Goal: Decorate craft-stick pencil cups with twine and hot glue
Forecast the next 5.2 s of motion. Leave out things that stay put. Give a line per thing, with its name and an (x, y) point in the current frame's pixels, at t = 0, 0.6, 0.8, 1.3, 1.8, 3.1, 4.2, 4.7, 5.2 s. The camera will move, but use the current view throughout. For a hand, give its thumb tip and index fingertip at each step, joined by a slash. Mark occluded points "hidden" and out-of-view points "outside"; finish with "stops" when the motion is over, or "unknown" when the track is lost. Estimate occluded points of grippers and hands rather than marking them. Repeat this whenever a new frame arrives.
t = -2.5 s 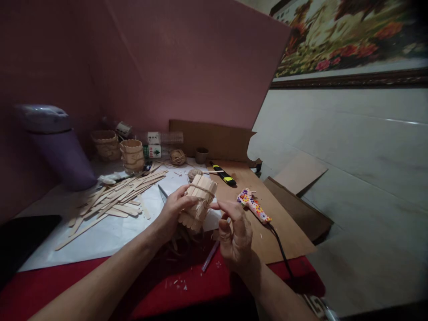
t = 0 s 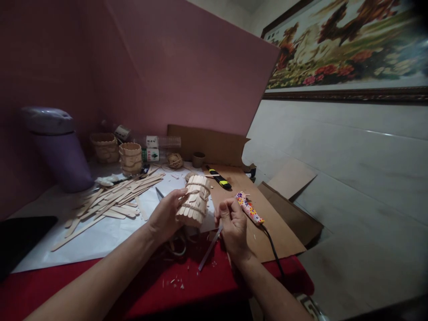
craft-stick cup wrapped with twine: (195, 201) (204, 210) (204, 212) (211, 196) (201, 189) (196, 196) hidden (205, 212) (206, 212)
floral hot glue gun: (248, 207) (248, 207) (248, 207) (248, 207) (248, 207) (248, 199) (253, 198) (236, 208) (225, 211)
left hand: (192, 191)/(202, 190) (200, 208)/(208, 191) (199, 207)/(205, 192) (196, 186)/(198, 182) (193, 189)/(191, 178) (185, 190)/(189, 181) unknown
right hand: (222, 202)/(220, 214) (236, 194)/(231, 200) (230, 199)/(229, 191) (229, 196)/(238, 186) (215, 202)/(223, 188) (249, 200)/(247, 202) (232, 214)/(235, 212) (225, 216)/(223, 206) (223, 221)/(221, 209)

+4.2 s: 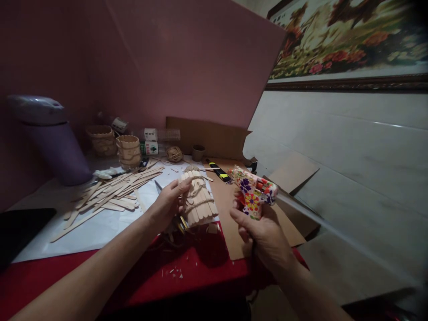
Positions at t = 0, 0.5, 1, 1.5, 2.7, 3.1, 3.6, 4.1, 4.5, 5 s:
craft-stick cup wrapped with twine: hidden (203, 205) (204, 205) (205, 206) (214, 209) stops
floral hot glue gun: (253, 190) (236, 201) (223, 203) (223, 206) (232, 191) (230, 191) stops
right hand: (231, 207)/(234, 205) (224, 209)/(222, 199) (222, 213)/(220, 202) (220, 212)/(222, 203) (226, 195)/(230, 212) (225, 196)/(232, 214) (222, 194)/(230, 212) (221, 195)/(230, 212) (222, 196)/(231, 214) (221, 196)/(228, 215)

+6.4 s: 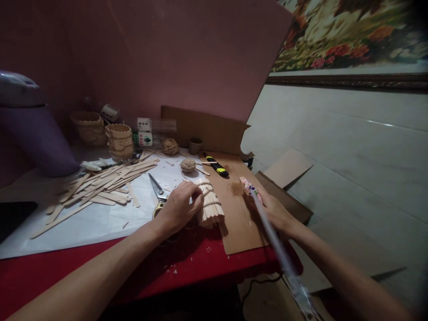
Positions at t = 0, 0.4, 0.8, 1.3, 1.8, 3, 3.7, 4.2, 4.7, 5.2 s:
craft-stick cup wrapped with twine: (209, 204) (209, 204) (208, 203) (208, 202) (210, 202) (213, 203) (205, 196) (200, 199) (198, 202) (199, 202)
floral hot glue gun: (239, 192) (241, 194) (251, 201) stops
left hand: (199, 193)/(200, 200) (199, 194)/(200, 200) (201, 196)/(201, 203) (201, 197)/(205, 201) (198, 196)/(205, 197) (201, 189)/(198, 179) (197, 184)/(196, 173) (203, 190)/(196, 174) (202, 188)/(193, 177) (200, 188)/(194, 178)

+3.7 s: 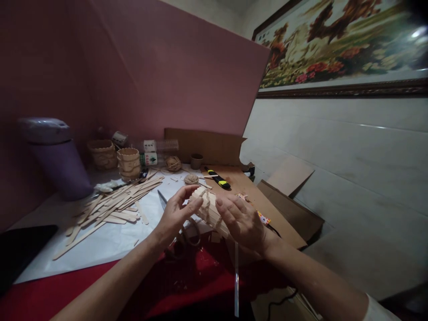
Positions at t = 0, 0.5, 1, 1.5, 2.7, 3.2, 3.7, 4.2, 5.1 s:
craft-stick cup wrapped with twine: (209, 209) (205, 211) (203, 214) (204, 215) (213, 214) (213, 215) (214, 209) (195, 186) (200, 192)
left hand: (201, 198)/(200, 188) (207, 203)/(200, 188) (206, 202)/(198, 191) (204, 201)/(198, 193) (201, 197)/(200, 189) (204, 200)/(203, 190) (203, 201)/(202, 190) (183, 187)/(186, 181) (187, 188)/(196, 183)
right hand: (220, 215)/(214, 200) (218, 219)/(209, 212) (217, 220)/(206, 216) (219, 222)/(207, 218) (225, 212)/(227, 194) (220, 215)/(226, 189) (218, 205)/(224, 174) (231, 183)/(237, 189) (205, 167)/(212, 154)

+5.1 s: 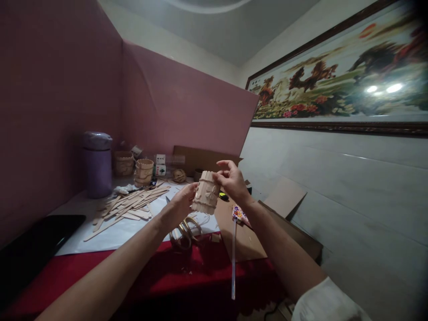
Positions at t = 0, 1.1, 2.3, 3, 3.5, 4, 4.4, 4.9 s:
craft-stick cup wrapped with twine: (207, 192) (189, 183) (217, 195) (218, 198) (213, 196) (216, 199) (214, 196) (202, 195)
left hand: (199, 186)/(204, 186) (181, 184)/(195, 185) (214, 203)/(208, 193) (215, 209)/(211, 195) (209, 200)/(210, 199) (207, 201)/(201, 191) (221, 194)/(211, 180) (206, 189)/(203, 181)
right hand: (212, 173)/(217, 165) (220, 187)/(219, 195) (235, 185)/(220, 181) (230, 187)/(221, 181) (230, 184)/(216, 180) (225, 185)/(223, 180) (209, 195)/(225, 176) (216, 187)/(217, 181)

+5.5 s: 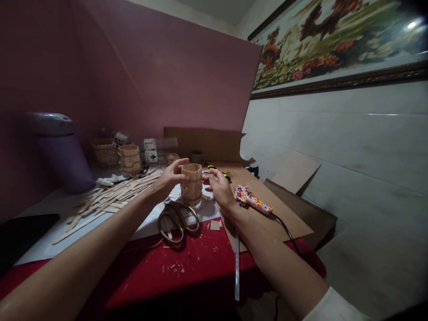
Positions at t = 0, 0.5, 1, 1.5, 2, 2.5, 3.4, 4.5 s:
gold-handled scissors: (172, 209) (172, 209) (172, 209) (172, 209) (172, 209) (171, 207) (167, 189) (164, 191)
left hand: (192, 178)/(191, 160) (194, 178)/(191, 160) (199, 178)/(190, 160) (202, 178)/(191, 162) (179, 189)/(175, 189) (159, 206)/(173, 206) (158, 186)/(169, 188) (178, 218)/(180, 222)
right hand: (207, 173)/(207, 169) (208, 169)/(207, 169) (208, 170)/(208, 169) (213, 168)/(213, 167) (208, 158)/(214, 166) (203, 174)/(204, 180) (202, 175)/(204, 181) (200, 178)/(198, 170)

